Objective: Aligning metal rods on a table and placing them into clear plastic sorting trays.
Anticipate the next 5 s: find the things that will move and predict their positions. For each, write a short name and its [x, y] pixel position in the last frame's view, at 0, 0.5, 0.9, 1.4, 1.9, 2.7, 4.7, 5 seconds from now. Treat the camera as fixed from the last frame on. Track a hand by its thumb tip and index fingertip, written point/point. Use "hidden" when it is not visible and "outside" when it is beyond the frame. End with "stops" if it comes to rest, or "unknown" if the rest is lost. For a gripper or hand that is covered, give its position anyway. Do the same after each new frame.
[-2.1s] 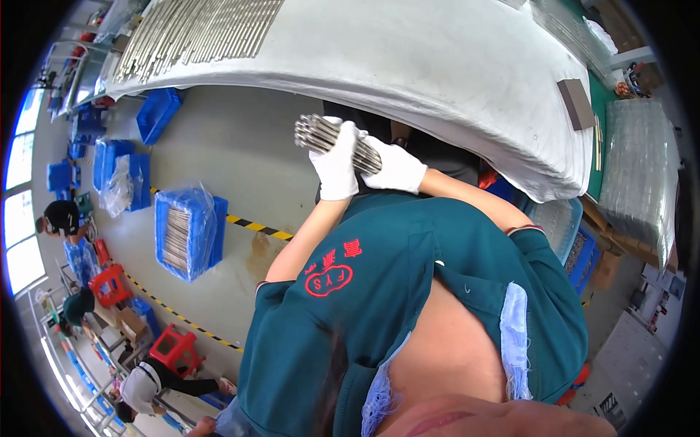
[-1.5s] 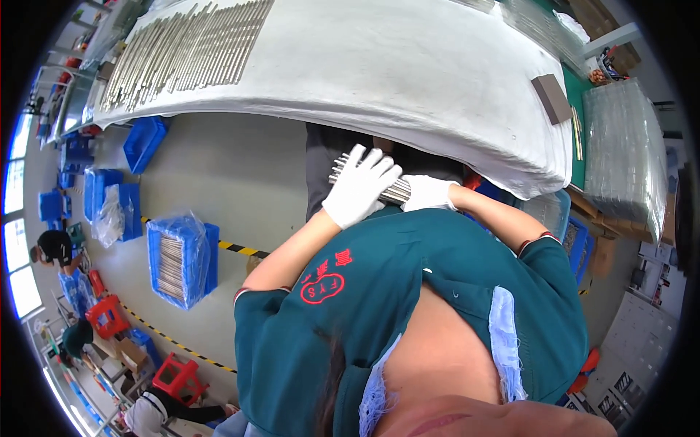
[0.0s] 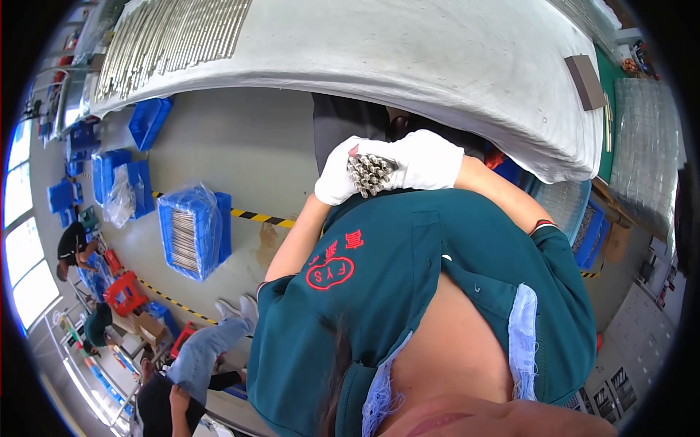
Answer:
bundle of metal rods: [370, 173] [375, 161] [366, 130] outside outside outside outside outside
left hand: [375, 160]/[378, 148] [380, 155]/[381, 143] [382, 159]/[376, 135] [398, 17]/outside outside outside outside outside
right hand: [377, 187]/[352, 148] [377, 181]/[362, 141] [359, 170]/[373, 150] [350, 6]/outside outside outside outside outside

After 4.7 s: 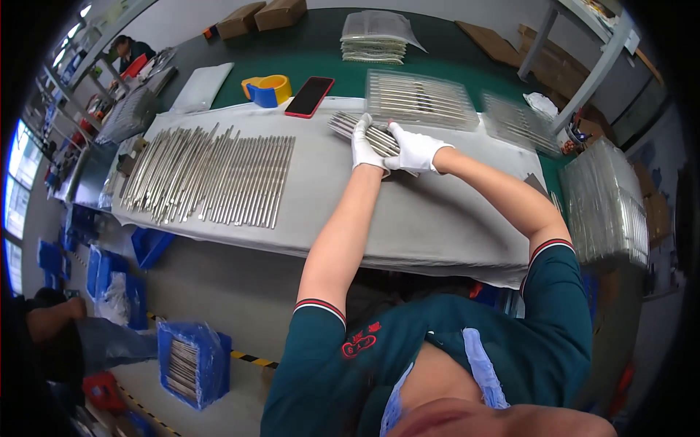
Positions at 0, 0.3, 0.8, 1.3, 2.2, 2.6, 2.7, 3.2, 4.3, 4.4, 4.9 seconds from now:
bundle of metal rods: [373, 138] [383, 137] [390, 136] [394, 138] [396, 149] stops
small bunch of metal rods: hidden hidden hidden hidden [408, 119] [489, 134] [480, 119] [424, 80] [412, 81] hidden hidden
left hand: [365, 115]/[376, 121] [368, 112]/[384, 109] [379, 112]/[388, 111] [381, 113]/[388, 113] [390, 122]/[394, 122] [391, 123]/[394, 126] stops
right hand: [387, 163]/[392, 124] [396, 159]/[394, 115] [396, 158]/[400, 114] [401, 148]/[408, 115] [431, 142]/[430, 145] [465, 151]/[463, 151] [465, 146]/[462, 145] [449, 88]/[446, 80] [438, 82]/[436, 73] [428, 82]/[429, 76] [411, 150]/[417, 156]

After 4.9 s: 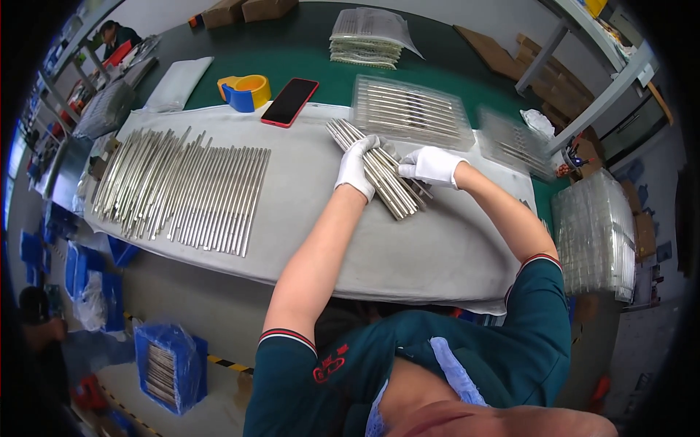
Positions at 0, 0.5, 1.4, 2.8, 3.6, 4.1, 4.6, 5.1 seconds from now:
clear plastic tray: hidden hidden [604, 241] [617, 185] [455, 100] [408, 104] stops
left hand: [372, 137]/[376, 142] [372, 141]/[373, 150] [371, 137]/[371, 147] [360, 131]/[358, 143] [369, 137]/[370, 145] stops
right hand: [396, 170]/[402, 174] [437, 87]/[438, 83] [579, 201]/[589, 178] [648, 228]/[641, 217] [409, 104]/[402, 105] [399, 121]/[392, 130] [404, 123]/[411, 121] [410, 120]/[411, 118]

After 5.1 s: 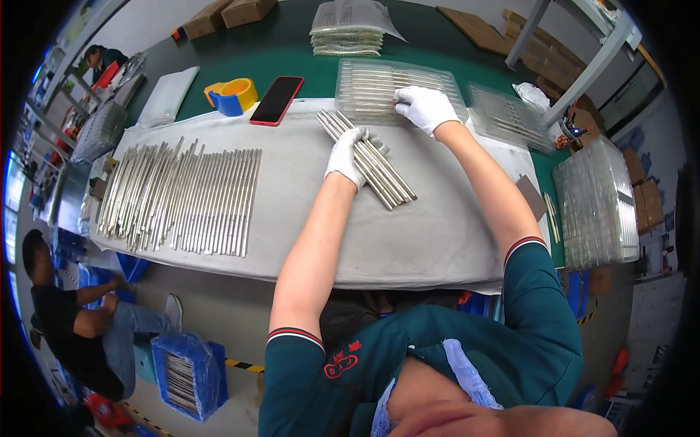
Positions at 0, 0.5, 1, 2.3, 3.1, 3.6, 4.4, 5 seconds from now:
bundle of metal rods: [369, 161] [369, 160] [370, 161] [451, 139] [381, 149] [374, 155] [380, 149] [367, 152]
left hand: [361, 128]/[363, 135] [362, 128]/[364, 136] [364, 129]/[367, 136] [458, 168]/[453, 151] [376, 112]/[381, 118] [367, 120]/[373, 123] [367, 125]/[374, 120] [365, 120]/[371, 117]
right hand: [399, 105]/[401, 103] [394, 95]/[392, 82] [364, 79]/[366, 65] [425, 169]/[428, 161] [384, 156]/[387, 165] [380, 164]/[375, 175] [393, 157]/[387, 162] [417, 154]/[410, 153]

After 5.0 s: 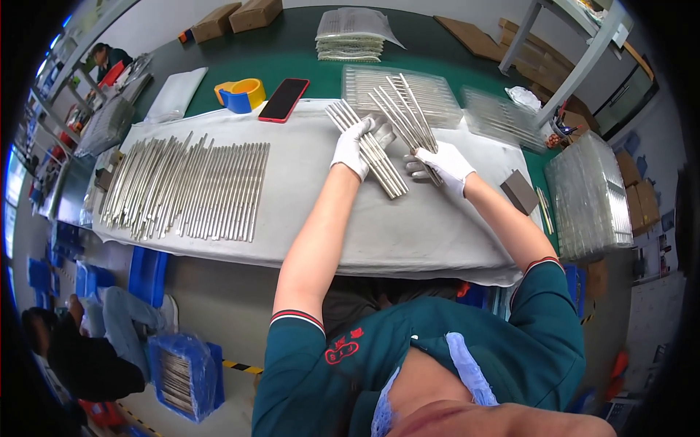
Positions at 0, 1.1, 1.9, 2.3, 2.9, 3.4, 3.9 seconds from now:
small bunch of metal rods: [407, 118] [399, 132] [404, 92] [400, 94] [396, 88] [391, 85] hidden
left hand: [367, 120]/[372, 117] [356, 132]/[361, 129] [362, 136]/[363, 132] [362, 137]/[364, 132] [363, 135]/[366, 131] [363, 133]/[366, 131] [379, 120]/[384, 117]
right hand: [416, 150]/[409, 150] [446, 126]/[432, 115] [448, 96]/[437, 91] [432, 101]/[430, 97] [424, 92]/[423, 84] [418, 89]/[416, 80] [385, 149]/[378, 152]

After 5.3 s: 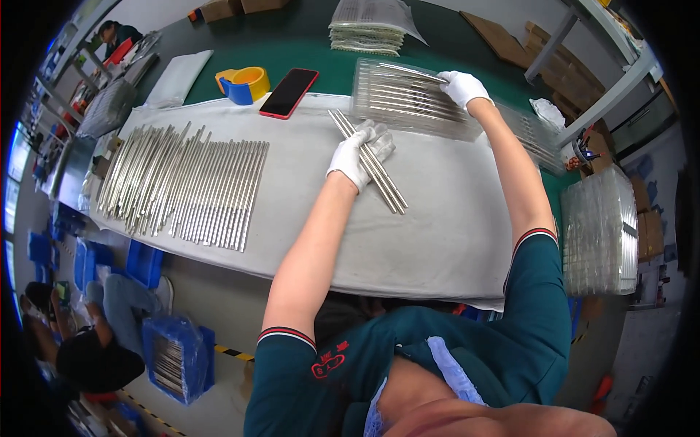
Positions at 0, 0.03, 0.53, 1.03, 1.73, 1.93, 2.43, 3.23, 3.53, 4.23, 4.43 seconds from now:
bundle of metal rods: [369, 162] [367, 162] [368, 162] [369, 162] [376, 160] [372, 157] [348, 152] [350, 149] [349, 153] [367, 165] [354, 161]
clear plastic tray: hidden hidden hidden hidden [616, 226] [616, 226] [626, 236] [641, 218] [668, 230] [416, 149] [392, 176]
left hand: [365, 129]/[368, 123] [364, 129]/[367, 123] [366, 131]/[367, 122] [367, 130]/[368, 121] [368, 121]/[371, 129] [356, 115]/[361, 119] [332, 118]/[340, 119] [334, 118]/[342, 118] [332, 120]/[339, 120] [352, 124]/[358, 123] [334, 129]/[344, 127]
right hand: [441, 84]/[436, 77] [439, 84]/[435, 77] [435, 77]/[429, 69] [429, 70]/[429, 61] [589, 220]/[602, 197] [624, 266]/[632, 259] [615, 281]/[616, 273] [648, 261]/[649, 256] unknown

